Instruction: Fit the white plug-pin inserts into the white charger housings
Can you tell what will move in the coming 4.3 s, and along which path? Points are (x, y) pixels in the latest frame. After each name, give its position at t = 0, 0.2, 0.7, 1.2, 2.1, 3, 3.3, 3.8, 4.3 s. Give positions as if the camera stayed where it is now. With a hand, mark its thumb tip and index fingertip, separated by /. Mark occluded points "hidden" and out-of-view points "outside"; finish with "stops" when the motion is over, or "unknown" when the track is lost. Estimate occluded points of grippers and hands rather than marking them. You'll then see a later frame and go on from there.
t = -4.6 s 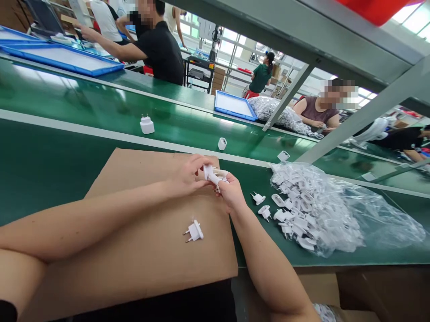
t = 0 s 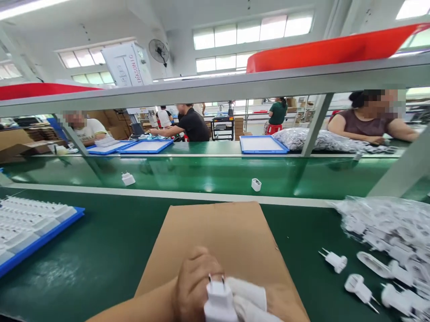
white charger housing: (220, 312) (223, 276) (226, 230) (221, 197) (186, 191) stops
white charger housing: (256, 184) (256, 184) (256, 184) (256, 184) (234, 189) (243, 259) (243, 259) (249, 246) (241, 245)
white plug-pin insert: (218, 292) (220, 262) (224, 222) (220, 193) (185, 187) stops
white plug-pin insert: (256, 314) (256, 314) (256, 314) (246, 267) (257, 225) (244, 227) (262, 221) (251, 235) (242, 243)
white plug-pin insert: (264, 255) (265, 258) (269, 267) (271, 257) (273, 242) (267, 251) (281, 242) (272, 238) (265, 247)
right hand: (241, 316)/(228, 295) (242, 305)/(235, 294) (254, 283)/(244, 253) (247, 275)/(243, 265) (262, 232)/(256, 225) (253, 233)/(250, 220) (268, 229)/(268, 214) (257, 236)/(256, 221) (254, 242)/(248, 232)

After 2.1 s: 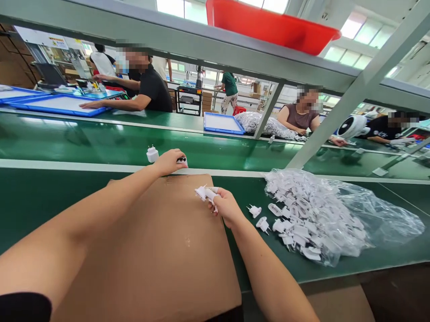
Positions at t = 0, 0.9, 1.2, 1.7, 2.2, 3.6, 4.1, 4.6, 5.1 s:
white charger housing: (183, 162) (185, 221) (185, 221) (195, 210) (191, 210) (192, 208) (184, 198) (175, 186) (168, 153)
white plug-pin insert: (202, 192) (196, 194) (213, 188) (204, 201) (199, 207) (192, 204) (184, 195) (174, 181) (167, 149)
white plug-pin insert: (213, 205) (206, 212) (218, 204) (212, 201) (204, 209) hidden hidden hidden hidden
white plug-pin insert: (255, 211) (255, 211) (255, 211) (255, 211) (255, 211) hidden (229, 189) (210, 196) (210, 200)
left hand: (187, 168)/(185, 163) (188, 203)/(190, 192) (192, 241)/(196, 205) (193, 207)/(197, 201) (194, 215)/(194, 209) (193, 215)/(191, 210) (190, 207)/(187, 203) (193, 187)/(185, 184) (185, 151)/(175, 146)
right hand: (205, 198)/(202, 193) (195, 199)/(197, 190) (210, 195)/(212, 183) (199, 201)/(201, 190) (196, 207)/(192, 199) (231, 198)/(235, 181) (231, 197)/(228, 185) (213, 203)/(212, 197) (217, 207)/(214, 203)

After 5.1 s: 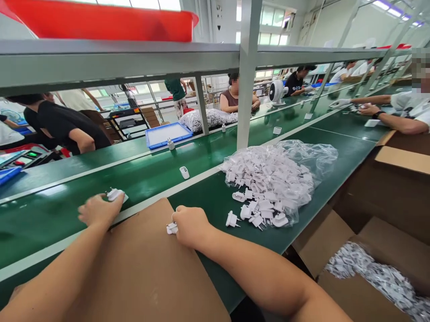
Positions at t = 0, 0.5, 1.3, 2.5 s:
white charger housing: (117, 197) (103, 206) stops
white charger housing: (184, 172) (174, 179) (135, 261) (132, 267)
white plug-pin insert: (114, 193) (97, 202) stops
white plug-pin insert: hidden (170, 208) (166, 229) (156, 243)
white plug-pin insert: (172, 229) (181, 218) (167, 232) hidden
left hand: (122, 191)/(107, 192) (176, 182)/(180, 171) (160, 255)/(161, 242) (158, 254)/(160, 241)
right hand: (181, 233)/(177, 229) (175, 212)/(172, 207) (169, 231)/(165, 226) (167, 238)/(163, 243)

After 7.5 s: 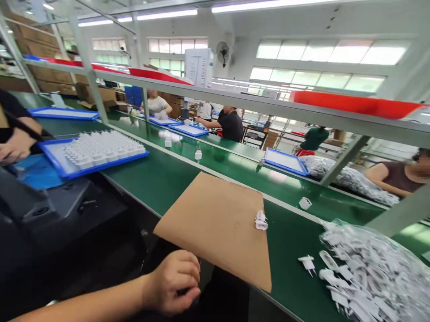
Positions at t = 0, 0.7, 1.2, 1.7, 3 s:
dark water bottle with cream flip lid: hidden (225, 315) (179, 290) (171, 292) (140, 274)
left hand: (195, 288)/(200, 293) outside/(227, 291) (160, 321)/(184, 271) outside/(181, 278) (142, 249)/(153, 221)

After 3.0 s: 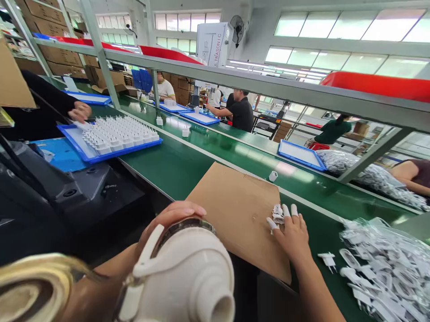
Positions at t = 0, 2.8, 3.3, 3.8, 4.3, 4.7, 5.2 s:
dark water bottle with cream flip lid: (185, 264) hidden (217, 297) (207, 269) (210, 272) (224, 291) (239, 300)

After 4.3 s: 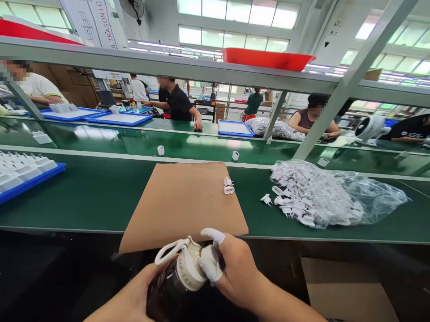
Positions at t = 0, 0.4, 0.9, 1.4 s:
dark water bottle with cream flip lid: (176, 282) (186, 292) (209, 283) (213, 286)
right hand: (205, 261)/(202, 235) (210, 318)/(198, 273) (232, 273)/(231, 235) (238, 280)/(233, 259)

